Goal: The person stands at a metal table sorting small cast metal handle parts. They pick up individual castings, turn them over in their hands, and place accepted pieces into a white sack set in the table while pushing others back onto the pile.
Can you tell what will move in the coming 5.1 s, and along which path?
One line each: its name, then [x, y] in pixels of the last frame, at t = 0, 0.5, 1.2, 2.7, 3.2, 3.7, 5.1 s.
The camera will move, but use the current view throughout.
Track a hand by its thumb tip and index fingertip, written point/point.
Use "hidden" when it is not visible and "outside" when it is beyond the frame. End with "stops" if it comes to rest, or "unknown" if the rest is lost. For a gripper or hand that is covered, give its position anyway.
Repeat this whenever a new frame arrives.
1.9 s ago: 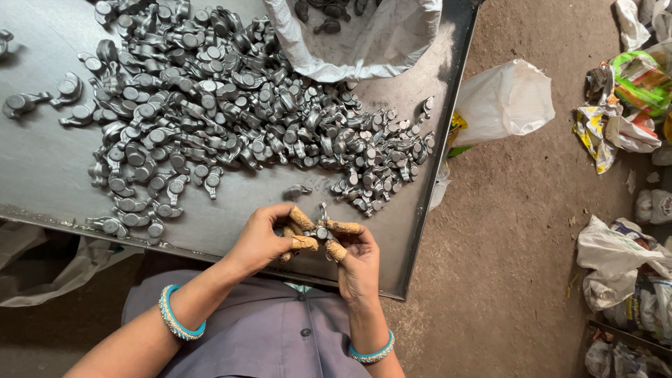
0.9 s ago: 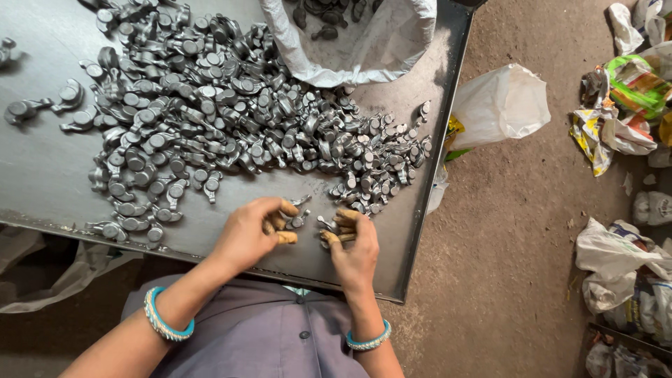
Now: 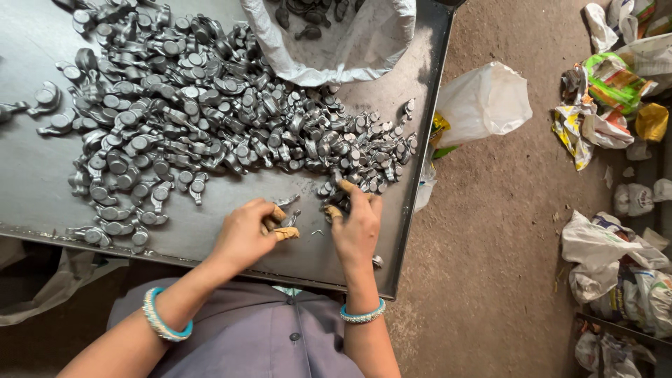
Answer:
small gray metal casting: [288, 222] [247, 214] [260, 211] [254, 215] [254, 222] [264, 231] [263, 230]
small gray metal casting: [286, 201] [286, 201] [301, 198] hidden [301, 197] [301, 197] hidden
small gray metal casting: [338, 196] [320, 226] [339, 230] hidden hidden hidden hidden
small gray metal casting: hidden hidden hidden hidden [335, 233] [318, 242] [314, 216]
left hand: [295, 224]/[295, 208] [288, 201]/[302, 205] [293, 204]/[301, 194] [264, 164]/[291, 186] [275, 183]/[294, 187] [290, 204]/[302, 203] [296, 212]/[299, 212]
right hand: [336, 213]/[348, 188] [316, 238]/[327, 215] [351, 238]/[340, 222] [315, 253]/[299, 232] [337, 233]/[337, 220] [320, 250]/[343, 229] [320, 226]/[329, 205]

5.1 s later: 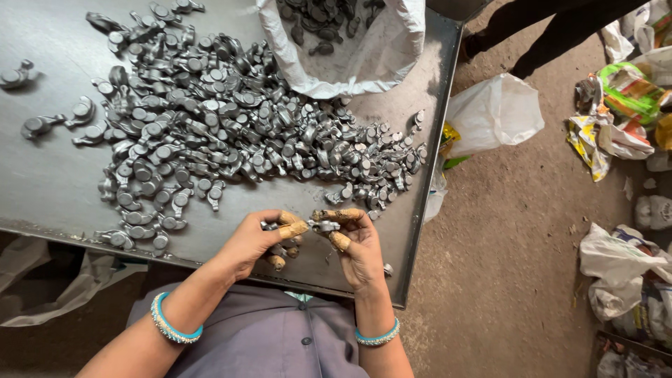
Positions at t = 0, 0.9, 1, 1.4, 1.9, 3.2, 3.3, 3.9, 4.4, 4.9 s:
small gray metal casting: [275, 237] [282, 243] [286, 249] [293, 253] [291, 251] hidden hidden hidden hidden hidden
small gray metal casting: hidden [353, 231] [344, 232] [330, 239] [315, 243] hidden hidden hidden hidden hidden
small gray metal casting: hidden hidden hidden hidden hidden [319, 217] [314, 224] [331, 241] hidden hidden
bunch of gray metal castings: hidden hidden hidden hidden hidden hidden hidden [313, 223] [273, 242] [275, 235]
small gray metal casting: hidden hidden hidden hidden hidden hidden hidden hidden [313, 218] [343, 230]
left hand: [308, 219]/[310, 220] [312, 222]/[319, 222] [319, 227]/[324, 230] [324, 226]/[333, 230] [321, 219]/[328, 221] [358, 77]/[339, 44] [345, 142]/[332, 91] [315, 230]/[319, 207] [300, 202]/[309, 217] [302, 206]/[308, 213]
right hand: [331, 234]/[340, 213] [354, 237]/[361, 223] [355, 237]/[360, 223] [347, 239]/[343, 227] [333, 242]/[333, 231] [321, 225]/[321, 202] [319, 234]/[323, 210] [337, 248]/[356, 224] [315, 236]/[325, 214] [349, 229]/[343, 221]

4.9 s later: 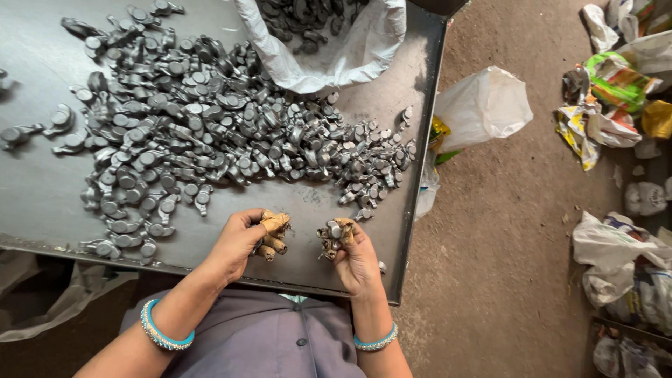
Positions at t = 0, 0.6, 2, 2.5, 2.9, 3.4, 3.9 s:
bunch of gray metal castings: [262, 239] [283, 246] [283, 253] [262, 247] [263, 248] [273, 252] [289, 222]
small gray metal casting: hidden hidden hidden [308, 259] [309, 251] [321, 242] hidden
left hand: [289, 209]/[296, 216] [305, 203]/[313, 223] [308, 213]/[315, 228] [288, 206]/[296, 215] [286, 208]/[294, 216] [296, 216]/[306, 227] [305, 188]/[325, 194]
right hand: [339, 229]/[333, 222] [343, 212]/[352, 198] [343, 228]/[361, 216] [324, 253]/[332, 230] [319, 255]/[321, 240] [328, 250]/[326, 238] [343, 184]/[357, 158]

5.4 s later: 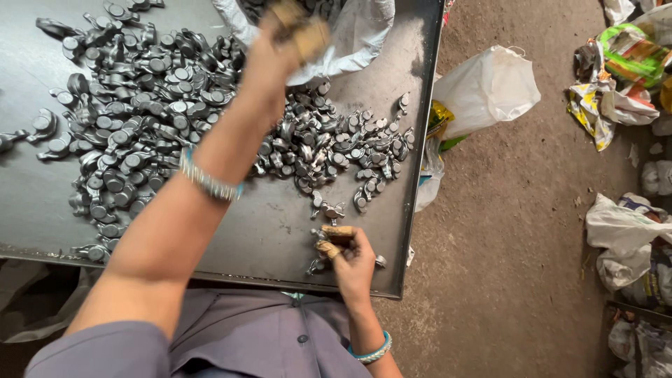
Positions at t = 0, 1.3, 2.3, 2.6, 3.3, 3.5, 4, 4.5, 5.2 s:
small gray metal casting: hidden hidden [340, 213] [346, 228] hidden hidden hidden hidden hidden
bunch of gray metal castings: hidden hidden [278, 229] [285, 235] [294, 228] [292, 219] [290, 239] [253, 228] [255, 233]
small gray metal casting: hidden hidden hidden hidden [338, 213] [334, 224] [348, 235] hidden hidden
small gray metal casting: hidden hidden hidden hidden hidden hidden hidden [320, 235] [346, 222]
left hand: [343, 63]/[334, 37] [282, 170]/[294, 165] [310, 210]/[317, 210] [317, 217]/[324, 217] [325, 203]/[335, 196] [324, 199]/[336, 181] [322, 226]/[340, 210] [277, 180]/[300, 208] [279, 186]/[305, 213]
right hand: [324, 242]/[331, 228] [332, 254]/[337, 241] [340, 218]/[350, 203] [359, 235]/[367, 213] [350, 223]/[341, 200] [342, 228]/[344, 209] [354, 240]/[351, 229] [332, 237]/[316, 218] [353, 223]/[343, 208]

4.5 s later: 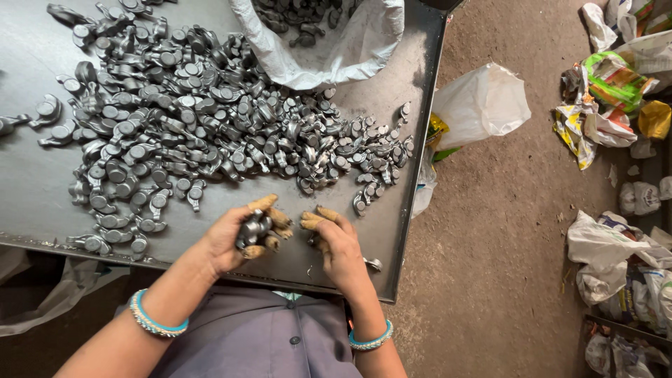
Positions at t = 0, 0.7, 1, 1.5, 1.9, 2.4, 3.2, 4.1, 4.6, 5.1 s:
bunch of gray metal castings: [254, 230] [256, 234] [278, 241] hidden hidden hidden hidden hidden hidden hidden
small gray metal casting: [317, 239] [344, 228] hidden hidden hidden hidden hidden hidden hidden hidden
small gray metal casting: hidden hidden hidden [320, 180] [314, 217] [311, 235] hidden hidden hidden hidden
small gray metal casting: hidden hidden hidden hidden hidden hidden [320, 186] [329, 227] [331, 234] hidden
bunch of gray metal castings: hidden hidden hidden hidden hidden hidden hidden hidden [281, 234] [266, 231]
left hand: [281, 184]/[302, 212] [282, 190]/[306, 217] [295, 189]/[325, 220] [320, 18]/[312, 7] [308, 213]/[313, 189] [308, 216]/[315, 218] [315, 200]/[324, 162] [312, 201]/[313, 180] [319, 227]/[320, 217] [303, 206]/[304, 211]
right hand: [329, 242]/[315, 222] [350, 229]/[341, 214] [326, 224]/[325, 213] [314, 186]/[324, 172] [325, 228]/[335, 215] [330, 232]/[325, 228] [325, 198]/[327, 174] [340, 227]/[345, 216] [345, 231]/[342, 221] [326, 206]/[324, 189]

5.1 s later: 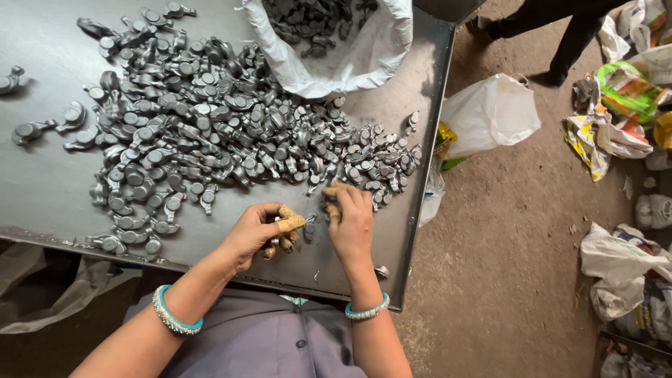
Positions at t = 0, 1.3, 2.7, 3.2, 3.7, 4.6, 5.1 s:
small gray metal casting: hidden [325, 231] [387, 251] stops
bunch of gray metal castings: [275, 237] [289, 245] [257, 224] [271, 238] [285, 245] [277, 245] [297, 238]
small gray metal casting: hidden hidden [315, 235] [345, 239] hidden hidden hidden
small gray metal casting: hidden hidden hidden hidden [355, 196] [334, 241] [318, 231]
left hand: [311, 214]/[312, 218] [312, 209]/[321, 216] [271, 170]/[292, 189] [291, 187]/[311, 209] [310, 195]/[330, 213] [302, 198]/[320, 215] [314, 191]/[334, 203]
right hand: [334, 213]/[332, 197] [346, 252]/[347, 230] [315, 241]/[329, 227] [353, 240]/[339, 226] [353, 207]/[359, 189] [337, 245]/[347, 226] [335, 234]/[336, 219]

